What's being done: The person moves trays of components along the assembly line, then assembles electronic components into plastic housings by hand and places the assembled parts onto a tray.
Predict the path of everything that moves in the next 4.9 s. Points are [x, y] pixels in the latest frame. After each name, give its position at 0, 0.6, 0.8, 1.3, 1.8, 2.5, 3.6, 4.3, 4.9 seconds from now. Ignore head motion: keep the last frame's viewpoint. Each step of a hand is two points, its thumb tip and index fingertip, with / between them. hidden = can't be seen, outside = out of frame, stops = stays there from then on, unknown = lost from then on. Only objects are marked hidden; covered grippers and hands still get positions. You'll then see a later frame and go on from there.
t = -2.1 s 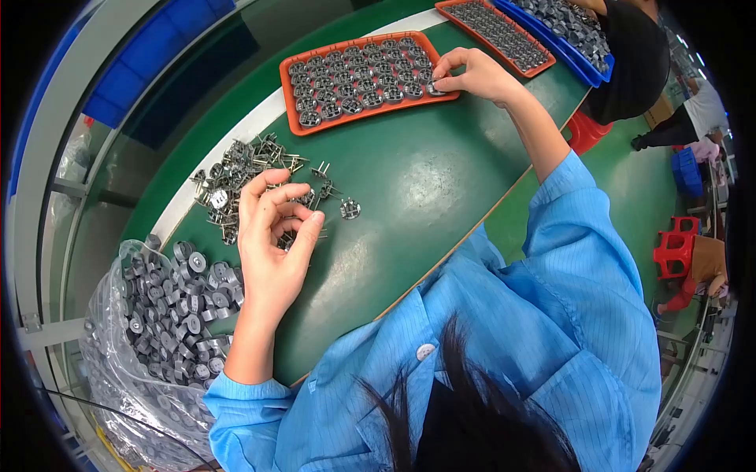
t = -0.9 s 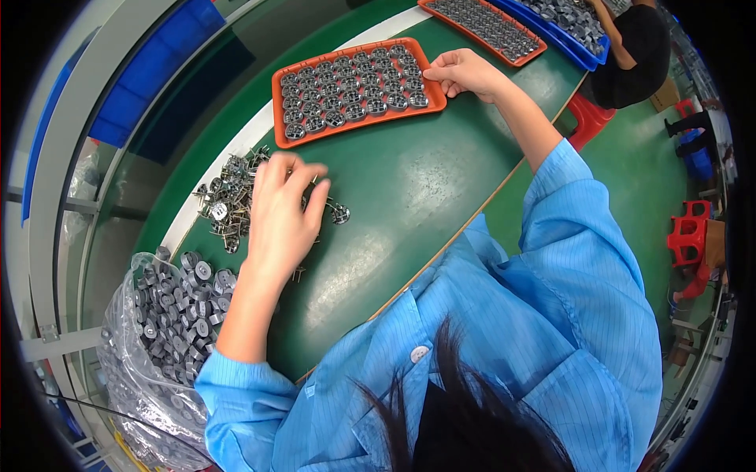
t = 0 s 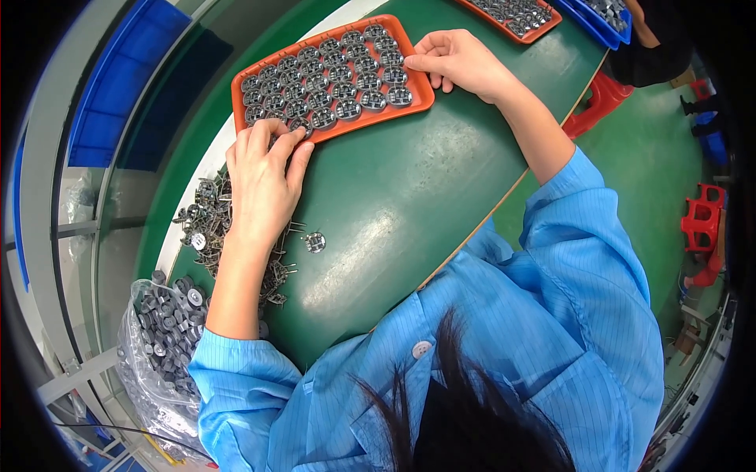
orange tray of round components: [328, 81] [326, 90] [328, 91] [337, 75] outside outside outside outside outside
left hand: [307, 148]/[299, 133] [217, 125]/[222, 117] [224, 127]/[231, 122] [222, 91]/[243, 96] [210, 93]/[232, 91] [214, 114]/[232, 108] outside outside outside
right hand: [406, 63]/[417, 66] [404, 67]/[413, 68] [410, 65]/[418, 66] [439, 57]/[437, 59] [552, 10]/[542, 8] [550, 10]/[544, 11] [548, 48]/[545, 44] [552, 19]/[544, 31] outside

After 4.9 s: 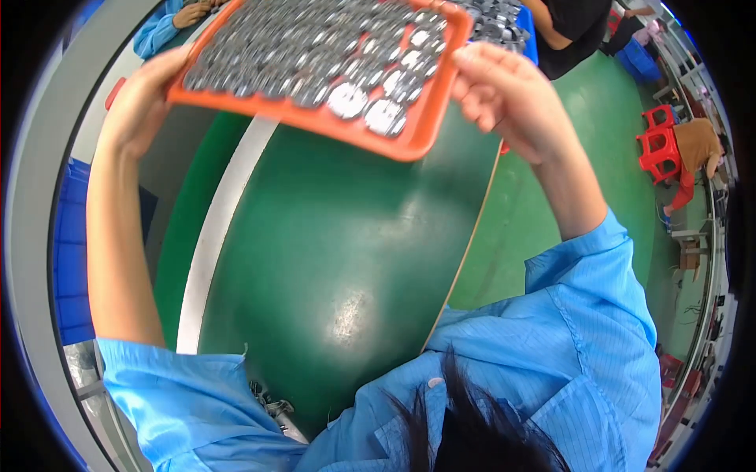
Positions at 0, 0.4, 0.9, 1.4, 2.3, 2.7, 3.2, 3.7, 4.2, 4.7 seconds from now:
orange tray of round components: [321, 59] [286, 244] [303, 247] stops
left hand: [183, 52]/[205, 49] [189, 256]/[198, 244] [194, 226]/[196, 214] [375, 152]/[362, 131] [323, 136]/[314, 132] [250, 192]/[252, 188] [357, 114]/[346, 99] [374, 125]/[358, 107] [340, 124]/[339, 113] [361, 141]/[348, 128]
right hand: [463, 55]/[447, 72] [378, 241]/[386, 254] [420, 192]/[411, 169] [404, 176]/[405, 144] [395, 92]/[398, 62] [385, 96]/[390, 70] [379, 94]/[382, 66] [378, 128]/[376, 93] [408, 135]/[402, 95] [422, 139]/[420, 99]

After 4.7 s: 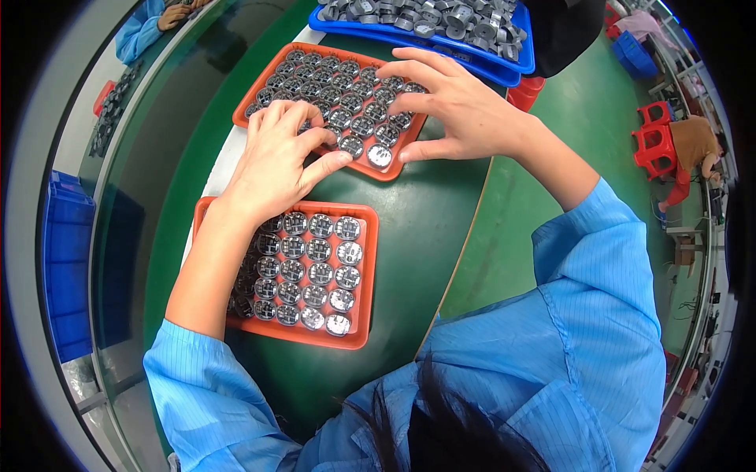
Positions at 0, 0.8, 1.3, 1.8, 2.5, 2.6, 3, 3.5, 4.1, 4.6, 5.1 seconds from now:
left hand: [339, 158]/[326, 144] [247, 119]/[246, 119] [298, 139]/[289, 126] [291, 129]/[279, 116] [249, 127]/[246, 117] [252, 128]/[248, 118] [262, 134]/[254, 114] [271, 102]/[263, 97] [281, 92]/[268, 94] [273, 133]/[268, 119] [278, 128]/[267, 114]
right hand: [405, 154]/[403, 109] [418, 144]/[415, 102] [423, 128]/[426, 88] [417, 115]/[423, 81] [292, 89]/[295, 61] [293, 94]/[296, 63] [291, 91]/[297, 64] [285, 89]/[286, 61] [289, 105]/[287, 78] [316, 97]/[305, 68] [304, 91]/[303, 65]

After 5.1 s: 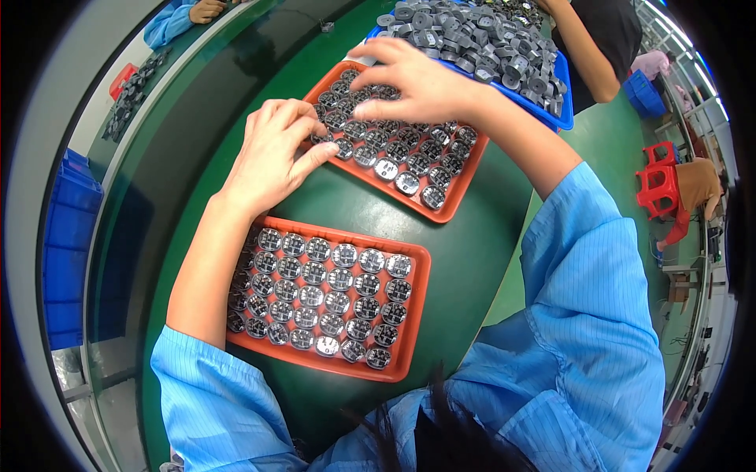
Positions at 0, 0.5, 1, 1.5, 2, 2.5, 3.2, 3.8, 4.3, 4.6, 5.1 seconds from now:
left hand: [331, 150]/[318, 132] [347, 128]/[334, 112] [332, 129]/[320, 116] [370, 134]/[347, 126] [345, 124]/[338, 121] [373, 176]/[350, 163] [386, 162]/[365, 143] [397, 144]/[377, 121] [404, 136]/[384, 120] [366, 104]/[365, 99] [390, 152]/[376, 139]
right hand: [362, 115]/[360, 87] [365, 110]/[372, 78] [360, 109]/[369, 88] [376, 103]/[383, 93] [368, 97]/[382, 80] [400, 79]/[406, 71] [405, 120]/[411, 99] [402, 123]/[404, 110] [432, 126]/[430, 110] [422, 146]/[427, 126] [497, 164]/[490, 147]

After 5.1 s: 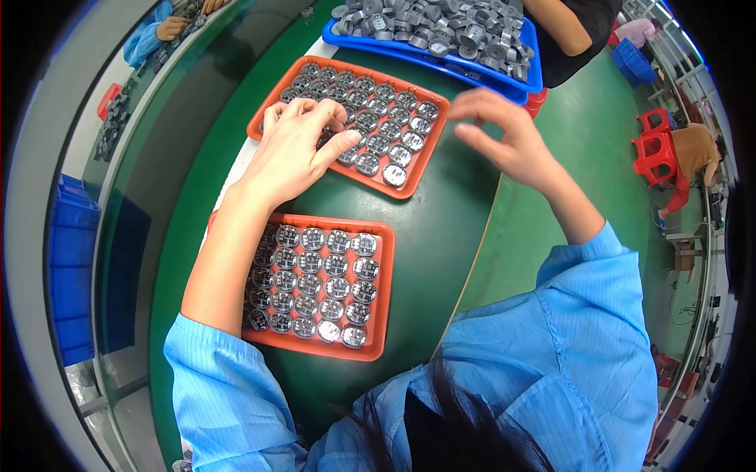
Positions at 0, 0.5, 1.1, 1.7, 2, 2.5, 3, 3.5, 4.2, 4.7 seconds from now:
orange tray of round components: [298, 283] [298, 283] [293, 282] [210, 244] [198, 236] [153, 195] [166, 178] [161, 182] [159, 161] [75, 299]
orange tray of round components: [351, 122] [351, 122] [351, 122] [351, 122] [351, 122] [351, 122] [359, 111] [261, 88] [211, 72] [181, 75]
left hand: [350, 136]/[339, 125] [252, 156]/[247, 148] [219, 292]/[221, 279] [168, 253]/[169, 237] [168, 251]/[176, 244] [183, 214]/[183, 205] [185, 210]/[178, 201] [179, 219]/[169, 212] [172, 200]/[160, 204] [227, 270]/[229, 241]
right hand: [459, 134]/[452, 119] [425, 245]/[421, 249] [371, 273]/[379, 267] [279, 233]/[291, 229] [254, 222]/[263, 221] [203, 187]/[207, 175] [446, 134]/[444, 131] [318, 84]/[321, 86] [255, 70]/[253, 69] unknown

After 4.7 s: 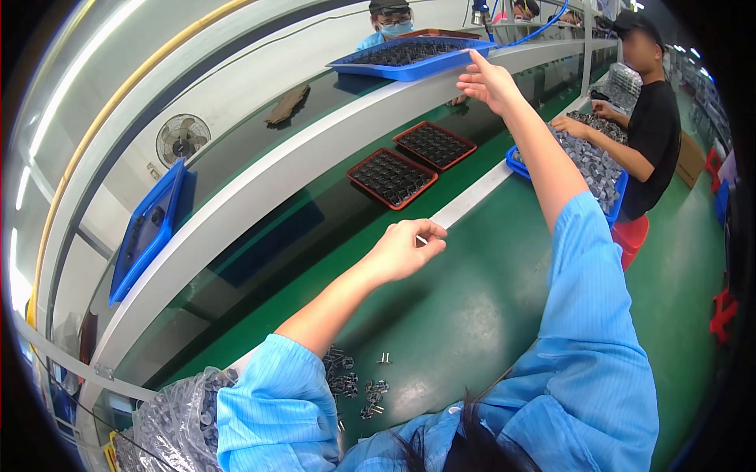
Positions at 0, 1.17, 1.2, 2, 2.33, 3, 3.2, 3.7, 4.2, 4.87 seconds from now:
blue tray of round pronged components: [411, 55] [519, 125] [528, 134] [390, 225] [361, 213] [365, 203] stops
left hand: [442, 245]/[442, 237] [490, 161]/[491, 138] [507, 183]/[509, 153] [348, 261]/[336, 232] [326, 241]/[316, 222] [327, 231]/[321, 221] [309, 276]/[304, 256] [286, 445]/[268, 410] [289, 431]/[257, 404] [120, 357]/[118, 352]
right hand: [467, 59]/[465, 69] [649, 162]/[638, 157] [664, 181]/[652, 173] [437, 251]/[437, 256] [397, 231]/[400, 240] [385, 238]/[381, 243] [388, 418]/[359, 421] outside outside [393, 333]/[389, 308]

